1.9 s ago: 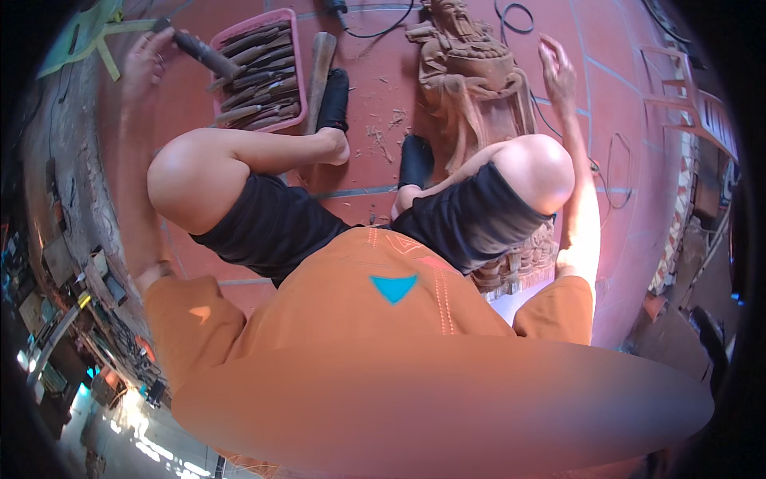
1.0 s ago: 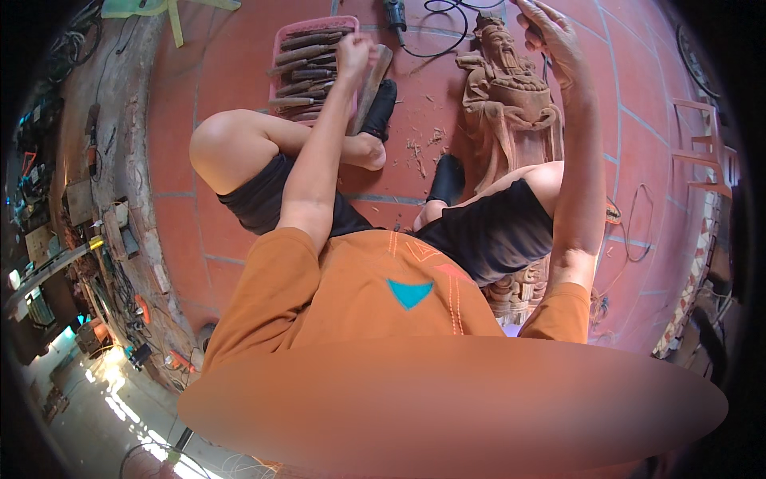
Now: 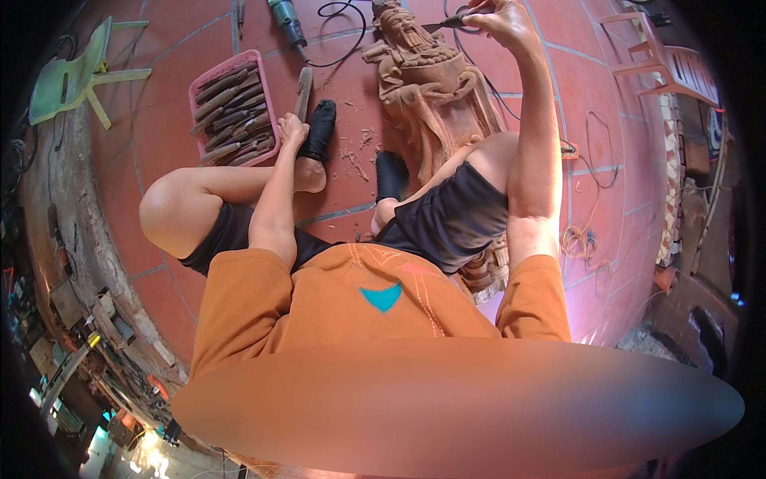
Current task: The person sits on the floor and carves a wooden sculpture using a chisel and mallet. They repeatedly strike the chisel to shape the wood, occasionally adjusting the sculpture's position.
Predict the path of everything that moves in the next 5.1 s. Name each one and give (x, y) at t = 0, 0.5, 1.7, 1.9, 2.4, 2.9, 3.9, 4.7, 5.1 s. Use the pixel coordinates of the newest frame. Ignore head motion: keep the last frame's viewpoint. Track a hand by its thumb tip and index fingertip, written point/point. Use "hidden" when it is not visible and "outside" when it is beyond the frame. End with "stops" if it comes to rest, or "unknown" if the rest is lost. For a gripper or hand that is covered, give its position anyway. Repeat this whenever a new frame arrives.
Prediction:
wood-handled chisel: (455, 22) (449, 18) (420, 37) (418, 40) (411, 44) (425, 34) (401, 42) (392, 40) (382, 42)
long wooden mallet: (302, 105) (315, 88) (354, 97) (364, 86) (372, 69) (354, 75) (355, 69) (339, 76) (331, 74)
left hand: (304, 126)/(288, 115) (317, 103)/(301, 90) (371, 96)/(347, 73) (380, 92)/(351, 58) (388, 87)/(357, 44) (376, 86)/(343, 47) (378, 85)/(342, 45) (367, 88)/(334, 54) (358, 81)/(325, 51)
right hand: (468, 19)/(472, 10) (449, 9)/outside (406, 36)/(408, 16) (409, 39)/(412, 24) (405, 52)/(407, 36) (419, 42)/(420, 36) (400, 50)/(404, 38) (389, 52)/(390, 38) (379, 54)/(383, 41)

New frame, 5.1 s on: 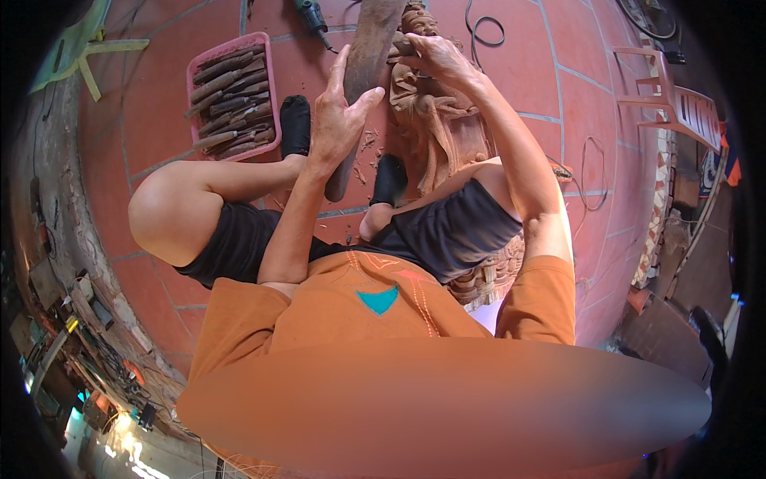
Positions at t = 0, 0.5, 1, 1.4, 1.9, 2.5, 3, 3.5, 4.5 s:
wood-handled chisel: (405, 47) (395, 42) (391, 40) (392, 44) (380, 51) (384, 51) (394, 35) (392, 45) (412, 32)
long wooden mallet: (361, 84) (353, 84) (348, 84) (352, 85) (341, 87) (349, 91) (342, 84) (355, 88) (351, 86)
left hand: (381, 90)/(348, 50) (373, 82)/(341, 47) (370, 81)/(335, 47) (370, 84)/(337, 50) (357, 81)/(337, 59) (359, 82)/(334, 59) (357, 77)/(331, 55) (373, 82)/(346, 53) (368, 82)/(340, 54)
right hand: (400, 59)/(405, 45) (391, 57)/(400, 45) (386, 55)/(396, 42) (384, 58)/(393, 42) (382, 62)/(381, 46) (383, 63)/(383, 46) (390, 53)/(402, 41) (388, 59)/(397, 45) (411, 42)/(414, 28)

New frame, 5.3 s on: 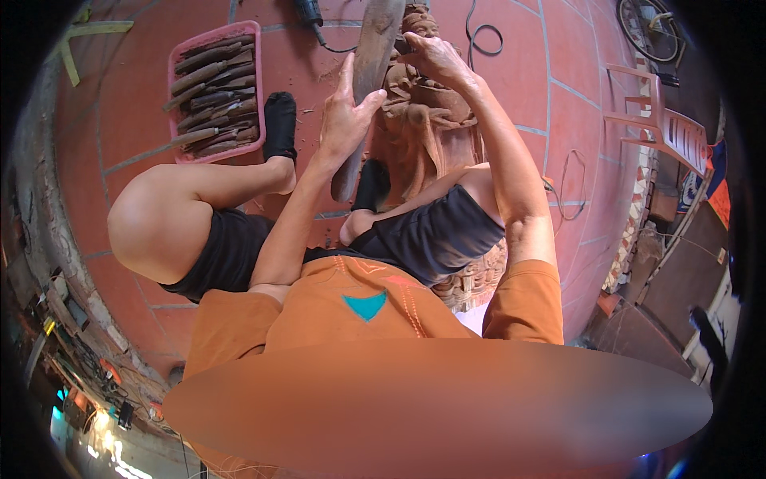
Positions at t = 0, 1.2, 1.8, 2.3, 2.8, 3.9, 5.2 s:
wood-handled chisel: (405, 47) (430, 40) (429, 49) (433, 59) (451, 50) (452, 72) (487, 60)
long wooden mallet: (366, 86) (370, 85) (376, 84) (386, 80) (386, 87) (411, 93) (415, 55)
left hand: (382, 90)/(350, 54) (389, 88)/(355, 50) (397, 89)/(365, 49) (399, 101)/(376, 52) (403, 102)/(376, 55) (411, 121)/(399, 64) (472, 72)/(487, 23)
right hand: (398, 58)/(405, 44) (423, 49)/(427, 37) (421, 57)/(429, 48) (415, 61)/(420, 46) (441, 58)/(445, 45) (436, 79)/(439, 62) (464, 61)/(479, 57)

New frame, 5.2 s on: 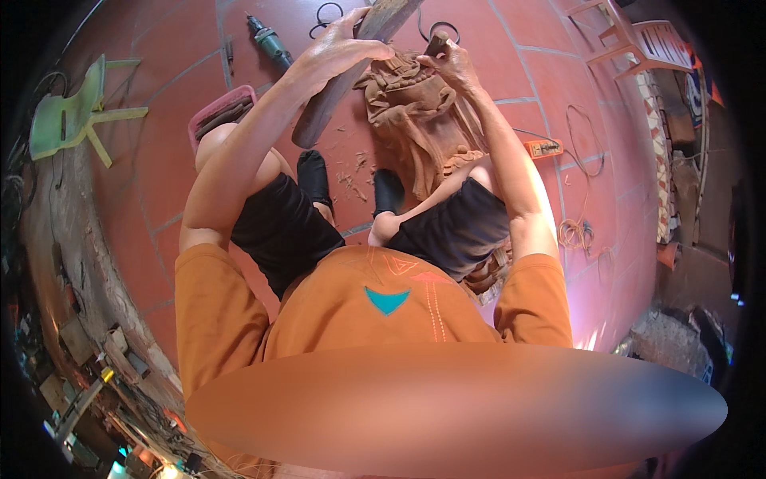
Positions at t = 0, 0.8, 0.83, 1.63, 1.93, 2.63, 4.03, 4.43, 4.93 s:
wood-handled chisel: (434, 48) (433, 64) (434, 64) (430, 66) (461, 61) (445, 67) (450, 63) (449, 65) (457, 60)
long wooden mallet: (349, 62) (400, 48) (401, 47) (397, 56) (381, 43) (409, 56) (419, 45) (425, 46) (417, 34)
left hand: (391, 53)/(391, 15) (400, 68)/(412, 16) (400, 68)/(412, 15) (397, 69)/(408, 29) (402, 55)/(401, 8) (413, 69)/(425, 31) (431, 62)/(438, 19) (434, 63)/(445, 23) (433, 54)/(431, 7)
right hand: (415, 57)/(428, 49) (417, 68)/(428, 62) (417, 68)/(427, 62) (420, 64)/(427, 61) (449, 57)/(452, 56) (427, 65)/(435, 61) (433, 62)/(440, 57) (432, 59)/(440, 57) (449, 56)/(454, 55)

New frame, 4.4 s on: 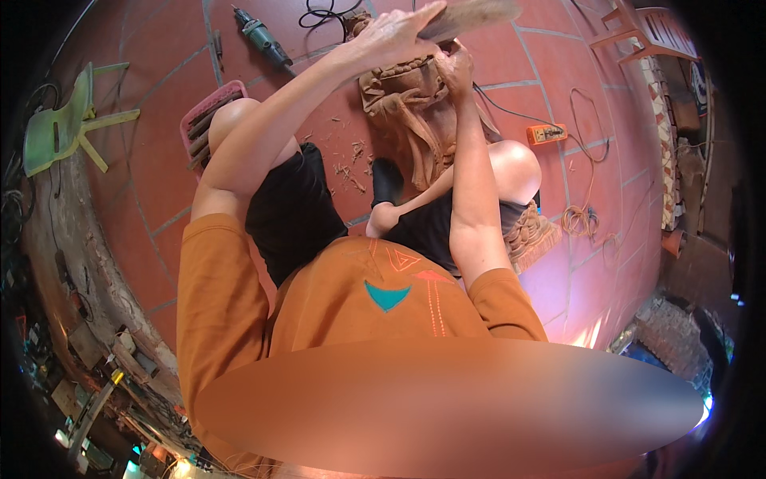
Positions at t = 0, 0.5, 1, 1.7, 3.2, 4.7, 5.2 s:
wood-handled chisel: (446, 49) (455, 44) (453, 43) (446, 35) (431, 40) (406, 58) (406, 58)
long wooden mallet: (419, 31) (409, 19) (413, 20) (417, 25) (394, 35) (384, 23) (380, 22)
blue keypad phone: hidden hidden (538, 201) (538, 201) (538, 201) (533, 200) (535, 162)
left hand: (429, 49)/(439, 6) (427, 40)/outside (433, 38)/outside (416, 45)/(418, 3) (429, 44)/(415, 10) (402, 38)/(394, 7) (396, 36)/(390, 7)
right hand: (428, 44)/(436, 42) (445, 40)/(451, 39) (437, 42)/(442, 40) (427, 36)/(439, 35) (417, 41)/(426, 37) (524, 210)/(537, 205) (526, 168)/(539, 167)

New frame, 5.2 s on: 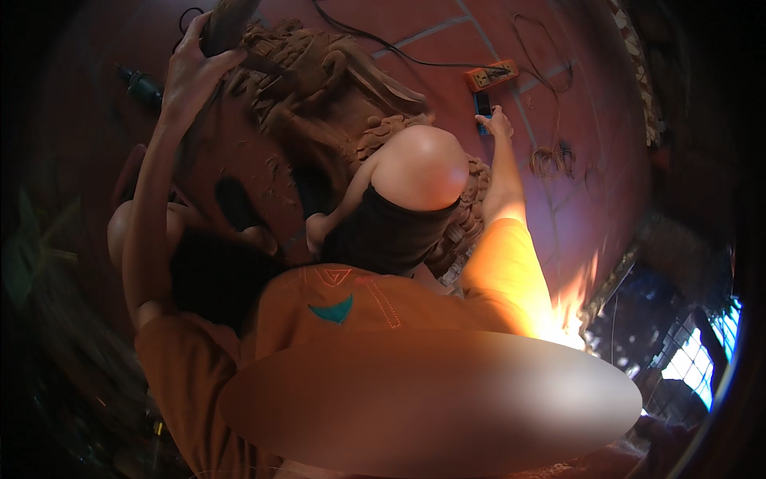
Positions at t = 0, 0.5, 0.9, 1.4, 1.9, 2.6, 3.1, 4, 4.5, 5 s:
wood-handled chisel: (263, 63) (263, 63) (263, 63) (263, 63) (263, 63) (258, 49) (290, 44) (320, 13) (317, 14) (315, 18)
long wooden mallet: (218, 43) (214, 48) (213, 49) (213, 49) (221, 46) (225, 38) (244, 42) (205, 65) (210, 60) (238, 41)
left hand: (240, 50)/(226, 17) (238, 54)/(222, 15) (237, 52)/(223, 17) (235, 52)/(223, 15) (241, 53)/(226, 18) (244, 49)/(229, 15) (263, 49)/(251, 8) (230, 56)/(213, 14) (236, 57)/(216, 10) (261, 52)/(243, 7)
right hand: (478, 117)/(494, 110) (490, 122)/(493, 119) (490, 121)/(492, 121) (490, 120)/(492, 124) (514, 112)/(515, 113) (269, 71)/(279, 48) (264, 64)/(268, 46) (307, 7)/(312, 2) (302, 12)/(307, 8) (299, 17)/(311, 10)

